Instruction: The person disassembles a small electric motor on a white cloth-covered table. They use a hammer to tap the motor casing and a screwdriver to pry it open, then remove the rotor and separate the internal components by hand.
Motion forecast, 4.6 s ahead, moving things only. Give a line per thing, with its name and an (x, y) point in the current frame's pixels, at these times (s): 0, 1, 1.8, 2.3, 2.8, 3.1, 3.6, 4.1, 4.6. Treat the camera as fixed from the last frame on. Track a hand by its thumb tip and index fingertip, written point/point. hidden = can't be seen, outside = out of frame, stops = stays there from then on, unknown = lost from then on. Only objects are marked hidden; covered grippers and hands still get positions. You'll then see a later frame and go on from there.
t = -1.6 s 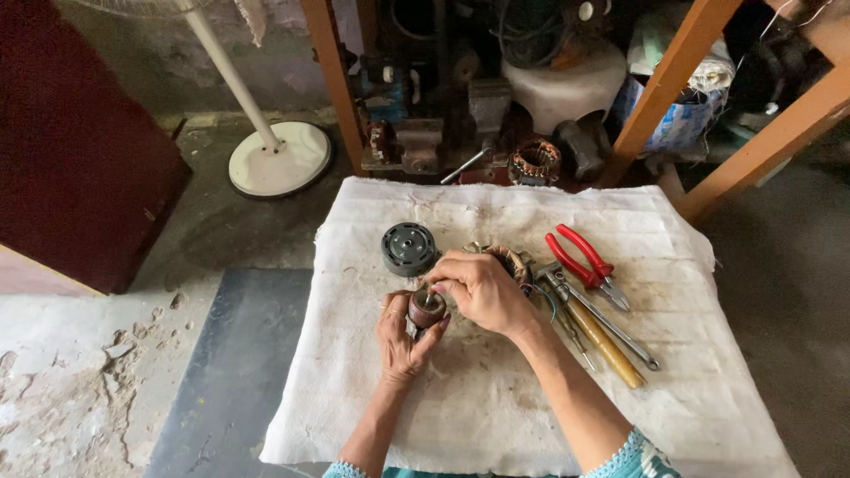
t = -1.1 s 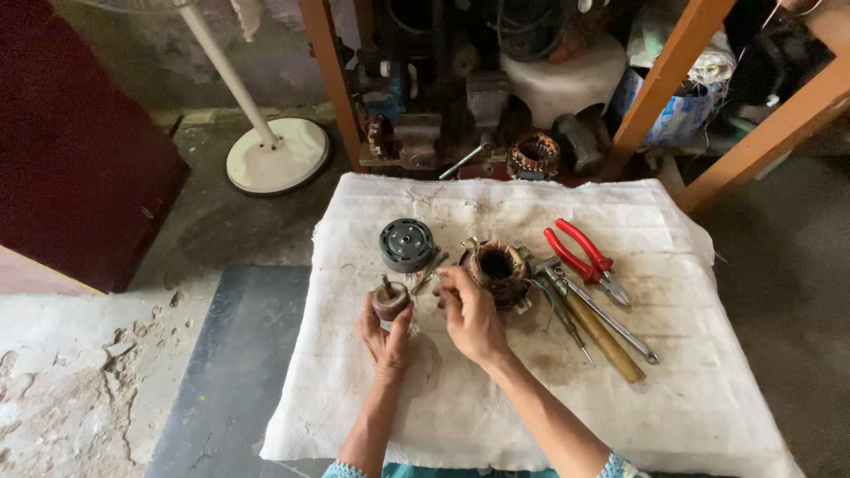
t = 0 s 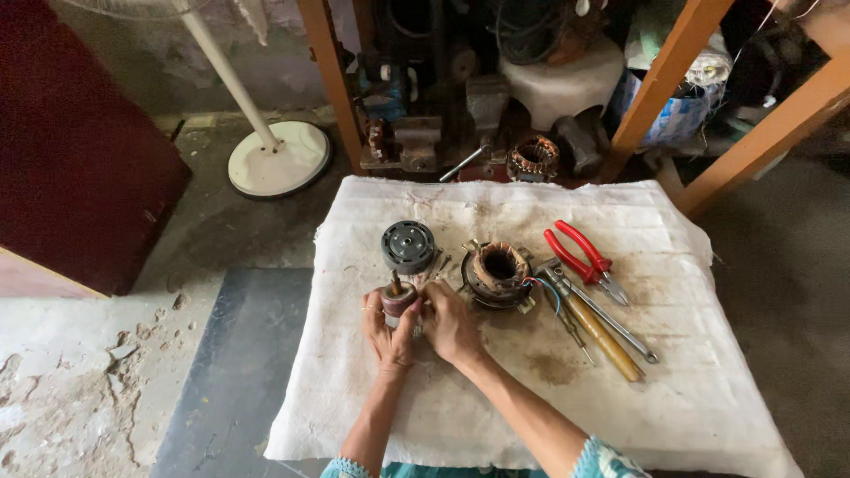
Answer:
motor rotor with shaft: (398, 299) (458, 309) (458, 305) (457, 305) (460, 306) (461, 306) (462, 309) (460, 307) (406, 291)
left hand: (415, 303)/(398, 291) (481, 321)/(450, 296) (481, 317)/(454, 295) (480, 316)/(451, 299) (479, 319)/(451, 297) (480, 320)/(452, 297) (483, 320)/(455, 296) (481, 322)/(453, 295) (428, 297)/(412, 288)
right hand: (426, 307)/(420, 295) (464, 285)/(467, 280) (461, 280)/(464, 278) (460, 290)/(460, 282) (466, 294)/(462, 282) (467, 295)/(464, 279) (469, 299)/(459, 284) (480, 291)/(485, 259) (524, 285)/(526, 270)

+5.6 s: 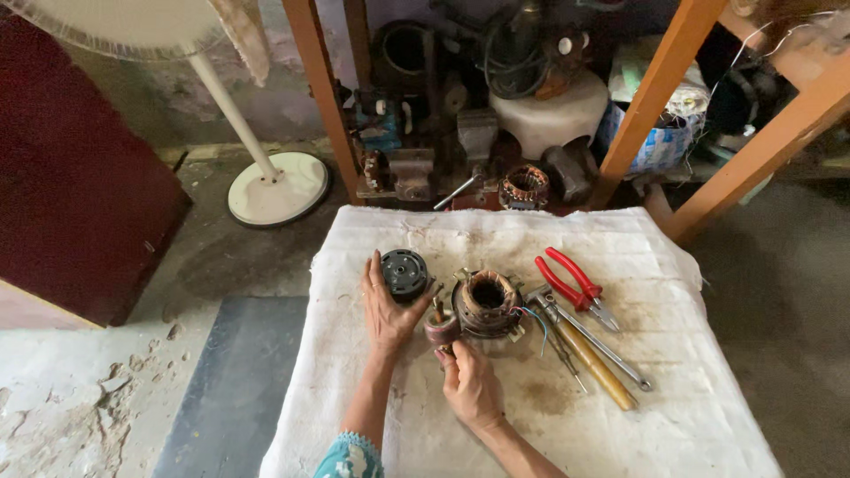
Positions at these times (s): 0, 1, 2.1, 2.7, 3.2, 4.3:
left hand: (430, 293)/(370, 251) (431, 293)/(371, 252) (430, 293)/(374, 254) (431, 293)/(377, 254) (431, 294)/(380, 255) (386, 284)/(396, 274)

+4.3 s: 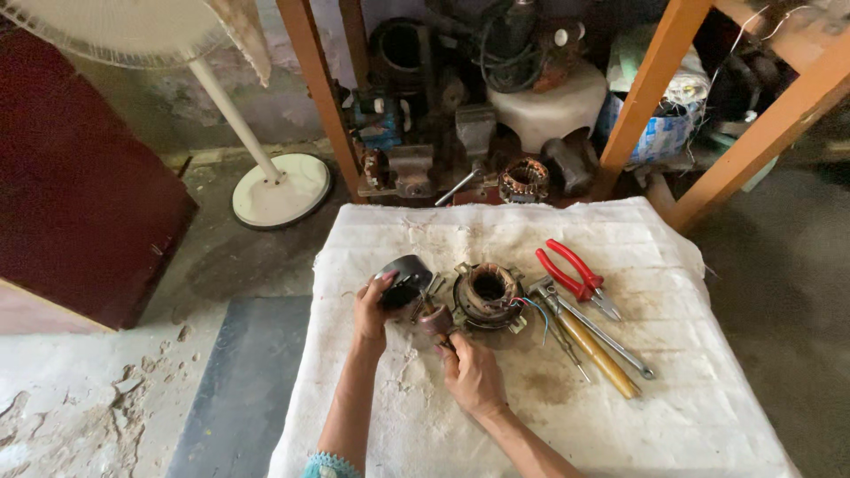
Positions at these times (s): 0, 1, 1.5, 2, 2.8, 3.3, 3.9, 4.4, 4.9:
motor rotor with shaft: (436, 320) (432, 317) (434, 319) (435, 318) (425, 353) (423, 352) (422, 349) (421, 360) (421, 370)
black motor end cap: (402, 283) (419, 293) (419, 294) (423, 295) (409, 291) stops
left hand: (384, 280)/(393, 269) (400, 289)/(414, 286) (404, 290)/(416, 287) (408, 290)/(421, 287) (387, 283)/(403, 277) stops
right hand: (445, 349)/(448, 344) (444, 349)/(449, 345) (444, 348)/(453, 348) (444, 348)/(453, 349) (465, 359)/(461, 354) (440, 364)/(452, 332) (411, 358)/(436, 338) (422, 372)/(436, 354) (427, 386)/(432, 360)

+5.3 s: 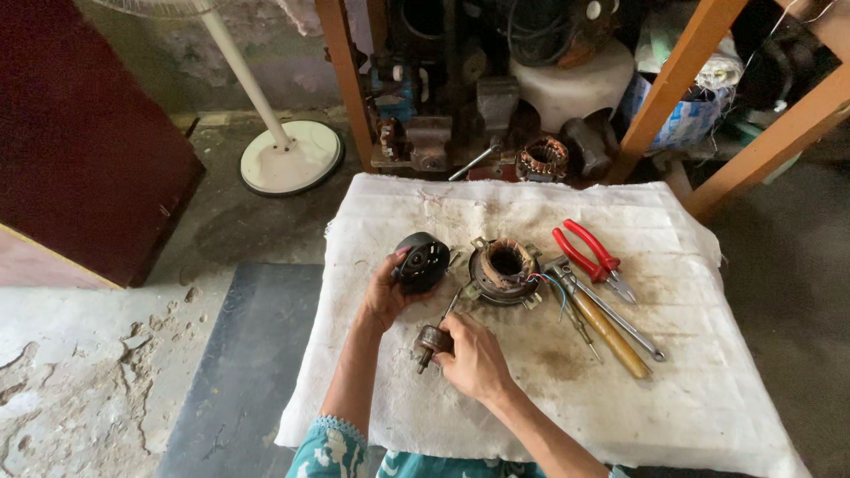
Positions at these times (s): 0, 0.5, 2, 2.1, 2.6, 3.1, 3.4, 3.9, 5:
motor rotor with shaft: (433, 340) (444, 320) (447, 289) (446, 288) (426, 256) (416, 233) stops
black motor end cap: (420, 263) (414, 271) (427, 295) (427, 295) (401, 258) (399, 223) (400, 223) (401, 226) (414, 237)
left hand: (397, 256)/(412, 248) (389, 266)/(415, 259) (409, 309)/(432, 289) (410, 307)/(432, 291) (409, 260)/(413, 250) (423, 230)/(380, 217) (425, 235)/(383, 220) (427, 239)/(384, 215) (397, 224)/(386, 226)
right hand: (438, 356)/(445, 330) (442, 340)/(455, 317) (447, 312)/(452, 296) (448, 309)/(450, 289) (446, 284)/(430, 256) (422, 264)/(412, 243) (425, 274)/(418, 250) (446, 335)/(440, 318) (444, 333)/(441, 322)

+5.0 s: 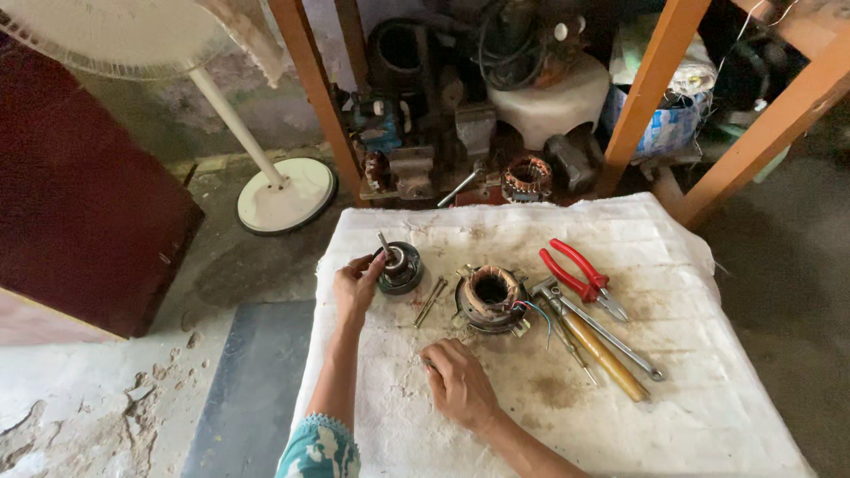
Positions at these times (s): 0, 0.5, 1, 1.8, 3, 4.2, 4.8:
long metal bolts: (430, 301) (431, 296) (435, 299) (390, 287) (381, 280) stops
left hand: (381, 258)/(371, 260) (430, 313)/(414, 308) (427, 314)/(413, 312) (390, 285)/(378, 292) (457, 286)/(449, 273) (458, 290)/(455, 294) (456, 289)/(454, 299)
right hand: (432, 368)/(427, 358) (434, 373)/(433, 359) (433, 372)/(436, 362) (431, 372)/(432, 366) (544, 284)/(529, 275) (543, 299)/(529, 282) (535, 312)/(533, 283)

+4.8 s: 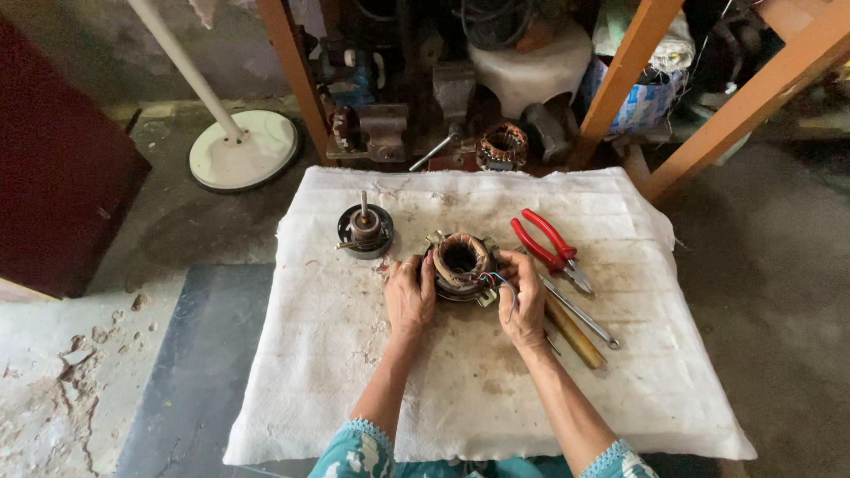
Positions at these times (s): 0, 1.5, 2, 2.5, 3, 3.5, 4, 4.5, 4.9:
right hand: (507, 281)/(507, 253) (492, 281)/(488, 273) (508, 276)/(501, 272) (548, 263)/(554, 251) (464, 269)/(492, 229) (447, 272)/(475, 214) (444, 273)/(464, 226) (441, 277)/(472, 222) (460, 269)/(491, 231)

